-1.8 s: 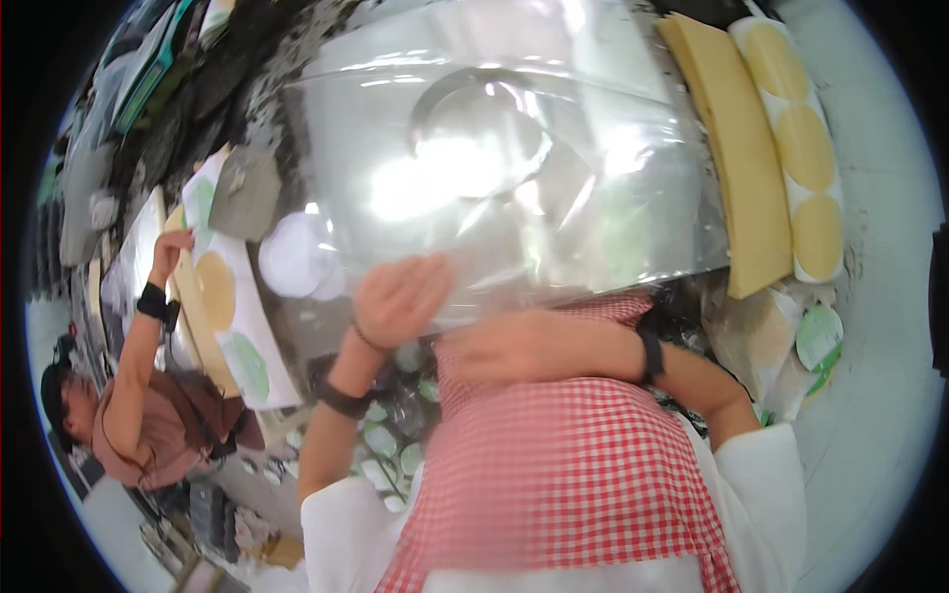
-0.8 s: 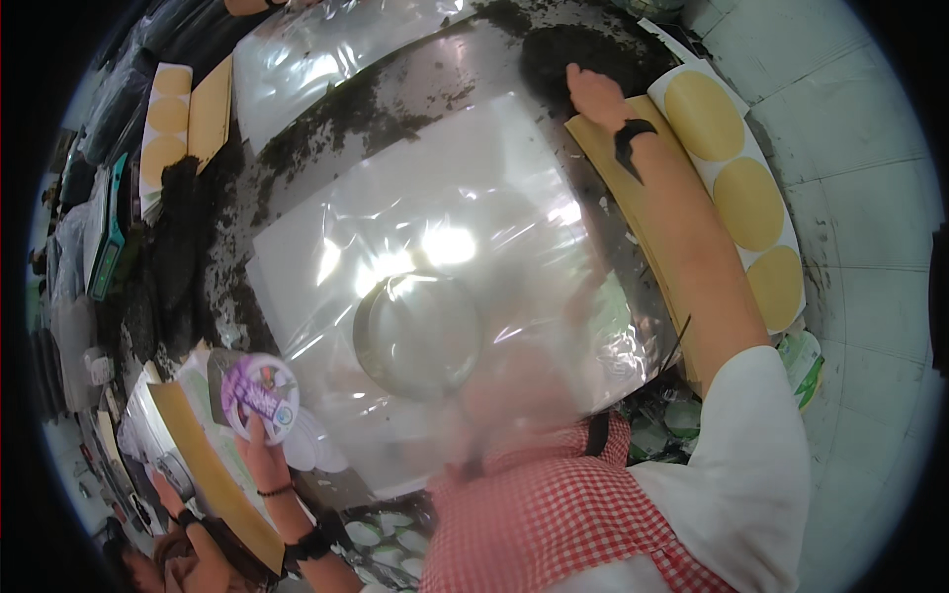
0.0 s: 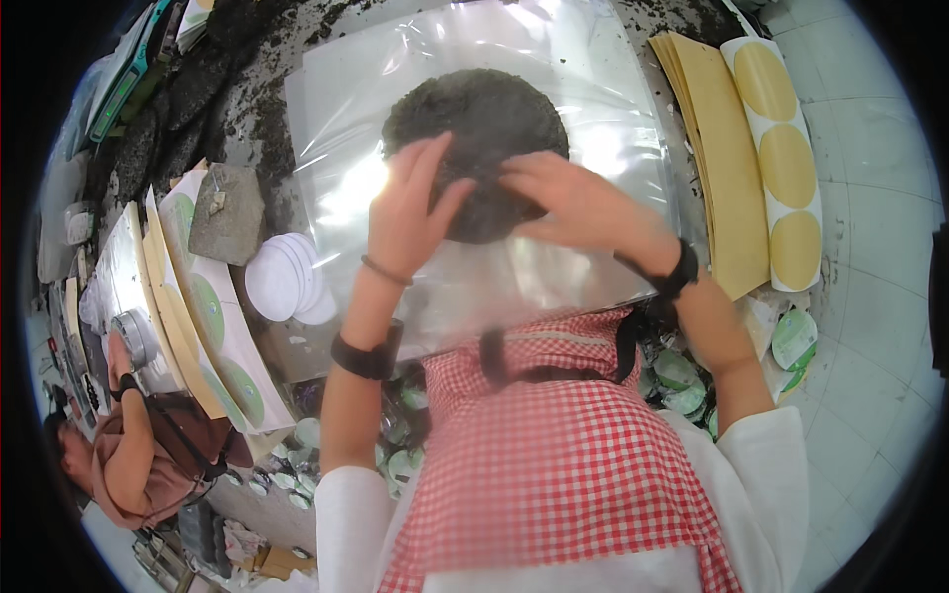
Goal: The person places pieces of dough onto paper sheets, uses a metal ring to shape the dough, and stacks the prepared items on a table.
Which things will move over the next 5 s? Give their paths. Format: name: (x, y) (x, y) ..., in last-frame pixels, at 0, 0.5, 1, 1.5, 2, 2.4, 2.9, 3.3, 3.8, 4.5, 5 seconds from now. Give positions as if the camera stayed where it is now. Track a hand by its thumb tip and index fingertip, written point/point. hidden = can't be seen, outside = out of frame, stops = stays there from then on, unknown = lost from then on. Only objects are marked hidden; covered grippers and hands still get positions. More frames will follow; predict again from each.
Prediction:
clear plastic wrapping sheet: (482, 178) (482, 178) (482, 178) (487, 192) (471, 205) (473, 183) (484, 199) (490, 204) (427, 214) (393, 202) (423, 199)
dark round seaweed cake: (476, 153) (476, 165) (477, 209) (500, 223) (490, 206) (483, 211) (482, 217) (492, 206) (495, 210) (500, 195) (506, 188)
left hand: (456, 183)/(443, 135) (486, 212)/(464, 125) (515, 232)/(516, 178) (469, 220)/(470, 177) (482, 289)/(470, 252) (487, 227)/(488, 221) (454, 184)/(421, 154) (512, 218)/(504, 169) (487, 220)/(494, 183) (490, 198)/(486, 158) (493, 197)/(503, 157)
right hand: (527, 223)/(506, 171) (491, 176)/(474, 117) (616, 233)/(634, 205) (589, 305)/(581, 277) (499, 261)/(494, 259) (545, 215)/(562, 176) (465, 235)/(473, 198) (477, 200)/(477, 192) (628, 190)/(638, 145) (741, 232)/(751, 225) (773, 265)/(776, 260)

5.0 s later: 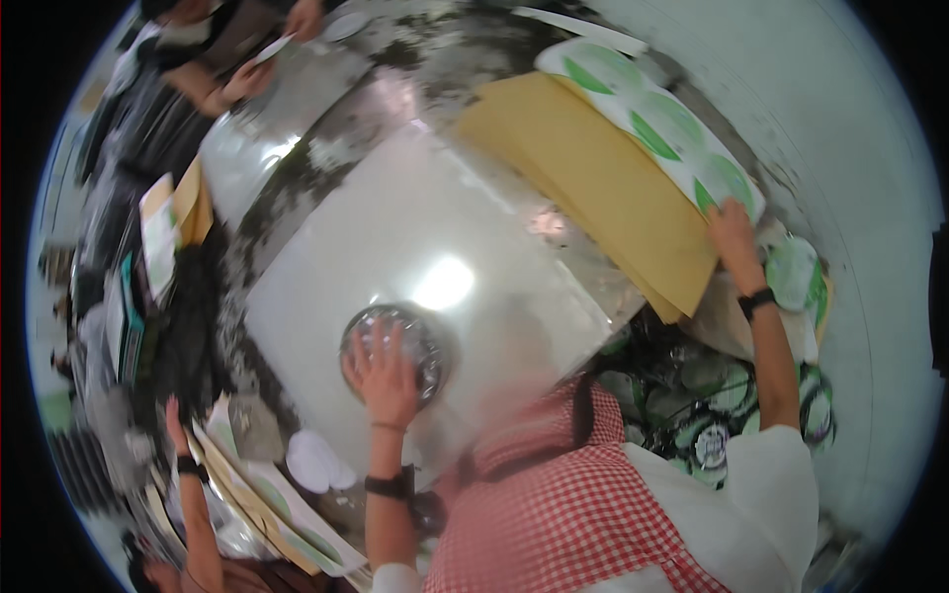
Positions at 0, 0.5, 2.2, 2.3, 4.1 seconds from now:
clear plastic wrapping sheet: (396, 357) (400, 353) (413, 353) (416, 354) hidden
dark round seaweed cake: (396, 357) (389, 367) (371, 379) (373, 381) hidden
round green and white sticker: (722, 187) (719, 179) (367, 383) (369, 383) hidden
left hand: (405, 359)/(394, 326) (406, 357)/(394, 325) (379, 389)/(368, 368) (375, 390)/(367, 370) (219, 381)/(214, 379)
right hand: (718, 221)/(718, 214) (718, 214)/(718, 202) (378, 380)/(351, 349) (379, 381)/(351, 350) outside

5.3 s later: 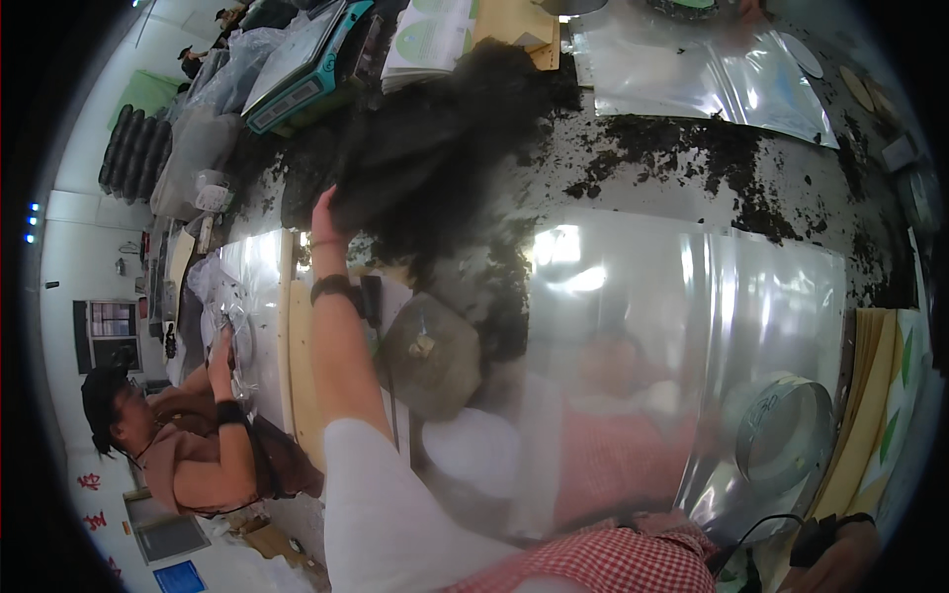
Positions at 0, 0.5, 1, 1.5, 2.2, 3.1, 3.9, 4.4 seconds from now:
bunch of dark seaweed cakes: (423, 148) (430, 174) (483, 171) (545, 176) (760, 159) (751, 163) stops
left hand: (331, 185)/(349, 180) (327, 232)/(343, 220) (423, 223)/(442, 211) (494, 222)/(517, 206) (815, 212)/(805, 213) (591, 149)/(567, 107) (602, 509)/(629, 480) (597, 524)/(604, 511)

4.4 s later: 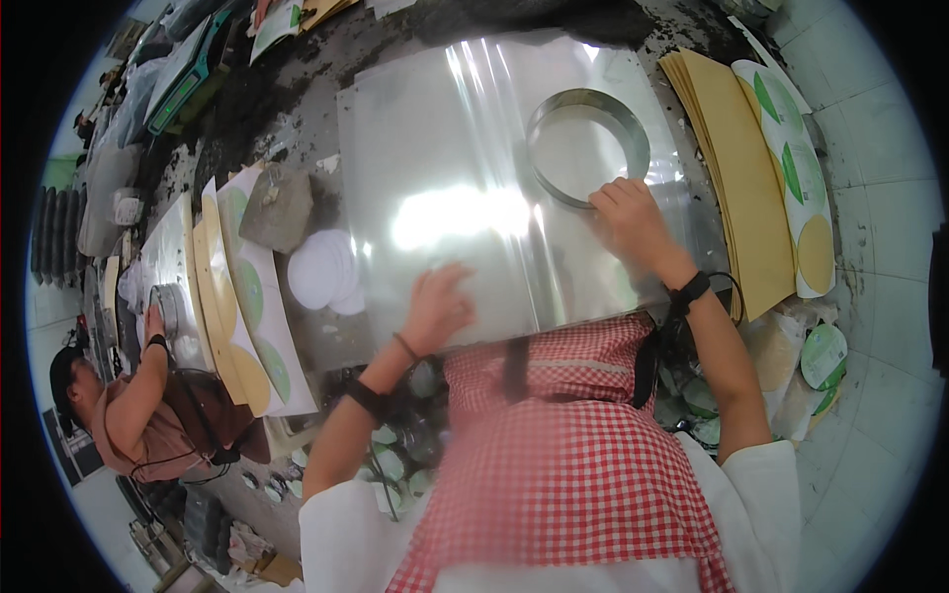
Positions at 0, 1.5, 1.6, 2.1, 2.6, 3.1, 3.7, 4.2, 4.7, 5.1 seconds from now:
metal ring mold: (589, 148) (587, 144) (587, 146) (586, 139) (572, 165) (508, 153) (504, 178) stops
clear plastic wrapping sheet: (504, 193) (504, 216) (503, 217) (496, 215) (504, 217) (504, 191) stops
round purple and white label: (319, 270) (319, 270) (319, 270) (319, 270) (319, 270) (319, 270) (321, 271) (263, 221) (498, 162) hidden
dark round seaweed cake: hidden hidden hidden hidden hidden hidden outside outside (507, 49) (499, 137)
left hand: (470, 326)/(469, 307) (472, 318)/(474, 307) (475, 319)/(477, 308) (486, 288)/(475, 284) (482, 295)/(480, 287) (460, 264)/(464, 259) (329, 287)/(321, 283) (249, 236)/(257, 229) (463, 178)/(462, 148) (512, 196)/(491, 115)
right hand: (597, 215)/(597, 207) (595, 208)/(591, 188) (595, 208)/(592, 188) (589, 197)/(590, 190) (601, 230)/(605, 221) (505, 276)/(495, 263) (632, 128)/(622, 99) outside (574, 115)/(553, 84) (527, 179)/(505, 111)

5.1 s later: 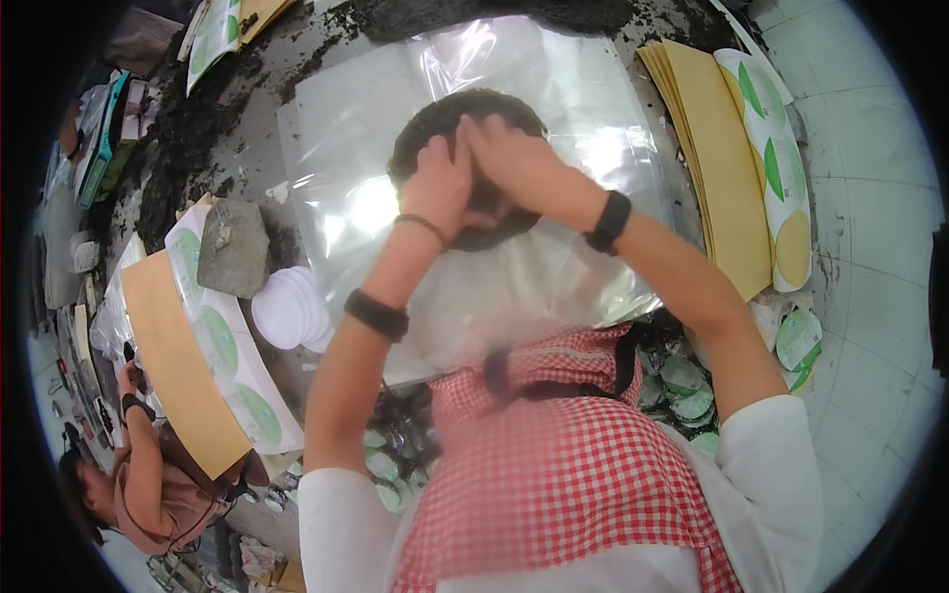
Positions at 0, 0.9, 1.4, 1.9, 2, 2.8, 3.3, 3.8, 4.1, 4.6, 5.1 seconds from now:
clear plastic wrapping sheet: (474, 200) (492, 207) (477, 207) (474, 185) (479, 183) (475, 211) (464, 206) (439, 218) (451, 215) (460, 209) (475, 210)
dark round seaweed cake: (469, 168) (479, 215) (483, 220) (481, 210) (481, 208) (490, 206) (498, 200) (472, 214) (485, 212) (473, 210) (475, 213)
round green and white sticker: (784, 169) (784, 169) (784, 169) (784, 169) (784, 169) (784, 169) (784, 169) (777, 168) (836, 195) (486, 205) (472, 215)
left hand: (482, 217)/(454, 130) (505, 243)/(509, 197) (570, 421)/(574, 402) (465, 228)/(474, 195) (469, 224)/(480, 197) (469, 225)/(464, 191) (495, 217)/(500, 186) (475, 222)/(480, 191) (481, 215)/(479, 176) (491, 229)/(483, 190) (493, 237)/(472, 186)
right hand: (498, 198)/(470, 124) (603, 283)/(595, 264) (490, 282)/(478, 265) (500, 279)/(509, 254) (540, 236)/(556, 198) (470, 214)/(477, 199) (512, 255)/(520, 219) (761, 182)/(763, 180) (845, 225)/(841, 226) (545, 247)/(511, 233) (454, 219)/(452, 169)

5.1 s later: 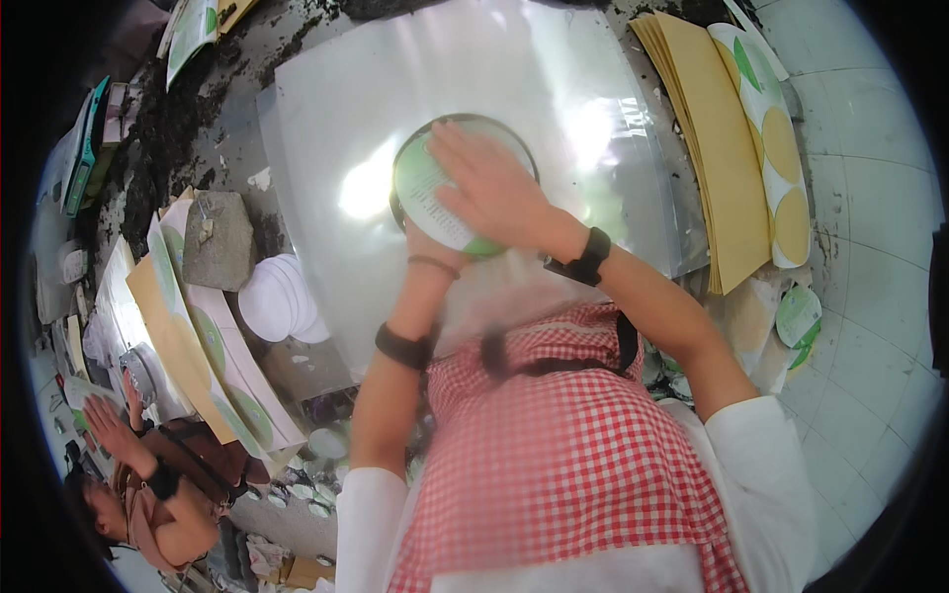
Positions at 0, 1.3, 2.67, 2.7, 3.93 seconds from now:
metal ring mold: (464, 184) (585, 142) (560, 146) (547, 159) (455, 163)
clear plastic wrapping sheet: (464, 187) (423, 239) hidden hidden hidden
clear plastic wrapping sheet: hidden (473, 200) (458, 211) (457, 209) (463, 180)
dark round seaweed cake: (464, 187) (423, 239) hidden hidden hidden
round green and white sticker: (461, 190) (429, 246) hidden hidden hidden
left hand: (484, 215)/(460, 162) (453, 207)/(451, 170) (422, 323)/(421, 322) (418, 311)/(416, 310) (285, 311)/(277, 314)
right hand: (442, 195)/(438, 144) (648, 163)/(656, 160) (573, 229)/(573, 213) (577, 248)/(576, 232) (537, 10)/outside

